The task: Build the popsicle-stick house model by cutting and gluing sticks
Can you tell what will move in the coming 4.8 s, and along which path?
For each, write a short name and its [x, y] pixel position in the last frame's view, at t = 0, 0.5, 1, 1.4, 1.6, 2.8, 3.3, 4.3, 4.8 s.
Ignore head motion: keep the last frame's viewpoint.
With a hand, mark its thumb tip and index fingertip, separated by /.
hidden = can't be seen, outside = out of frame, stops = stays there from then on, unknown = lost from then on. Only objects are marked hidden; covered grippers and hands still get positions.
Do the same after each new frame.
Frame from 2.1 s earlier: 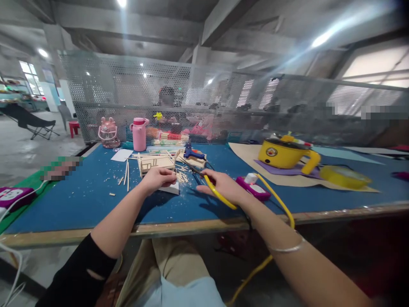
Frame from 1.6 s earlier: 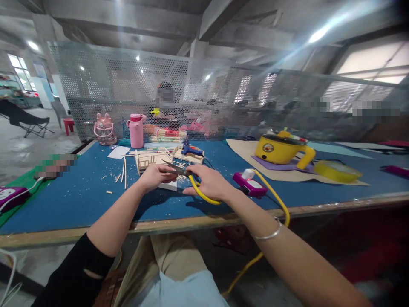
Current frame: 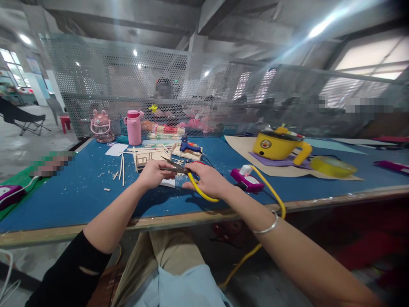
scissors with red and yellow handles: [192, 177] [193, 179] [193, 178] [196, 167] [192, 172] [191, 172] [191, 172] [206, 172] [215, 183]
short wooden stick: [174, 171] [175, 172] [174, 172] [175, 168] [174, 165] [172, 168] [173, 168] [167, 162] [169, 163]
left hand: [178, 175]/[177, 172] [179, 178]/[178, 175] [179, 177]/[178, 173] [178, 171]/[176, 170] [176, 170]/[175, 167] [176, 170]/[175, 172] [176, 174]/[175, 171] [171, 165]/[167, 164] [169, 165]/[166, 168]
right hand: [183, 188]/[182, 168] [183, 189]/[182, 172] [195, 180]/[184, 174] [194, 176]/[186, 165] [193, 177]/[184, 165] [189, 177]/[181, 164] [192, 176]/[182, 165] [194, 168]/[190, 167] [174, 163]/[168, 168]

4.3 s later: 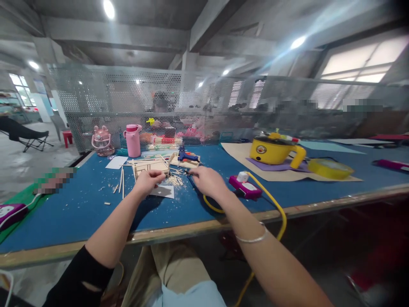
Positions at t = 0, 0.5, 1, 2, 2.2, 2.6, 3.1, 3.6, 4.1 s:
scissors with red and yellow handles: [203, 182] [214, 192] stops
short wooden stick: [165, 174] [166, 174] [168, 187] [168, 189] [168, 189] [168, 188] [168, 188] [168, 185] [170, 181]
left hand: [168, 177]/[165, 176] [167, 177]/[165, 180] [166, 191]/[164, 190] [165, 194]/[163, 192] [165, 194]/[162, 192] [165, 194]/[162, 192] [165, 195]/[162, 192] [165, 193]/[161, 191] [173, 183]/[160, 183]
right hand: [191, 178]/[187, 178] [171, 174]/[167, 179] [170, 188]/[172, 191] [170, 191]/[173, 194] [171, 191]/[173, 195] [171, 191]/[174, 196] [171, 190]/[174, 196] [172, 183]/[176, 191] [171, 183]/[171, 187]

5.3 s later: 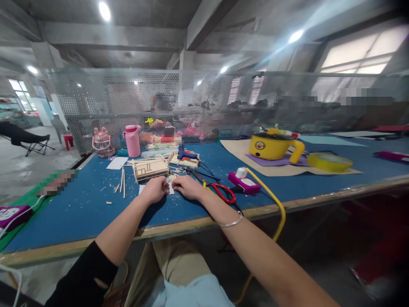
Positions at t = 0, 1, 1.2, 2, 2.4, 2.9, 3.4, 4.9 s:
left hand: [167, 191]/[165, 188] [167, 190]/[164, 187] [166, 190]/[164, 187] [171, 176]/[158, 177] [170, 176]/[157, 177] [165, 191]/[161, 186] stops
right hand: [173, 187]/[172, 190] [170, 188]/[171, 190] [173, 186]/[173, 188] [170, 175]/[171, 178] [168, 177]/[167, 179] [171, 186]/[170, 189] [170, 186]/[169, 189] [168, 181]/[169, 185]

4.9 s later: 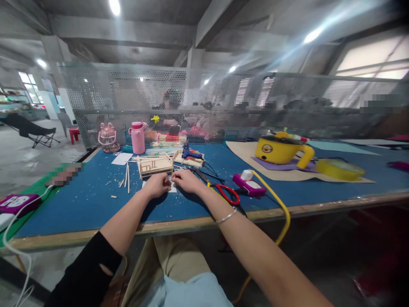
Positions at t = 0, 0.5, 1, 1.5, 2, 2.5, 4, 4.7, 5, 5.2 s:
left hand: [169, 188]/[166, 185] [175, 182]/[164, 179] [169, 189]/[165, 184] [172, 173]/[174, 170] [174, 184]/[171, 165] [171, 192]/[172, 171] [180, 181]/[179, 188] [178, 179]/[176, 185] [177, 180]/[174, 188] [175, 183]/[174, 189]
right hand: [173, 180]/[173, 184] [174, 177]/[175, 181] [174, 186]/[175, 189] [175, 172]/[173, 172] [176, 179]/[176, 183] [176, 187]/[176, 189] [175, 177]/[174, 174] [175, 177]/[176, 178] [174, 178]/[173, 178] [174, 181]/[172, 181]

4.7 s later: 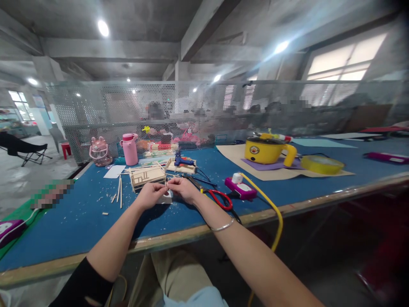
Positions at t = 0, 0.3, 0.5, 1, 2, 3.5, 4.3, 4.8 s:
short wooden stick: [166, 183] [165, 185] [165, 187] [168, 190] [167, 191] [168, 193] [169, 188] [167, 187]
left hand: [169, 188]/[169, 194] [168, 190]/[167, 198] [167, 193]/[167, 199] [166, 203]/[166, 180] [167, 204]/[165, 181] [167, 204]/[167, 183] [168, 196]/[168, 191] [169, 189]/[168, 191]
right hand: [166, 186]/[168, 187] [165, 188]/[165, 188] [166, 190]/[164, 191] [169, 195]/[170, 198] [169, 196]/[171, 200] [170, 197]/[171, 200] [168, 185]/[171, 191] [167, 185]/[170, 190]

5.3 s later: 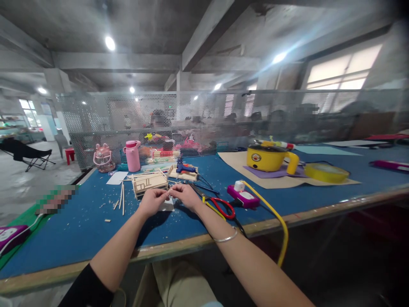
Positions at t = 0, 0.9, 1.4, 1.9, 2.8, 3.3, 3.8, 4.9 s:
left hand: [170, 192]/[170, 199] [165, 209]/[166, 188] [165, 208]/[167, 189] [170, 193]/[169, 196] [166, 197]/[166, 200] [174, 191]/[174, 197] [174, 192]/[175, 199] [169, 195]/[170, 186]
right hand: [168, 191]/[168, 194] [171, 203]/[171, 207] [171, 203]/[171, 207] [168, 190]/[169, 195] [168, 199]/[167, 201] [168, 190]/[167, 191] [168, 191]/[166, 191] [167, 192]/[168, 194]

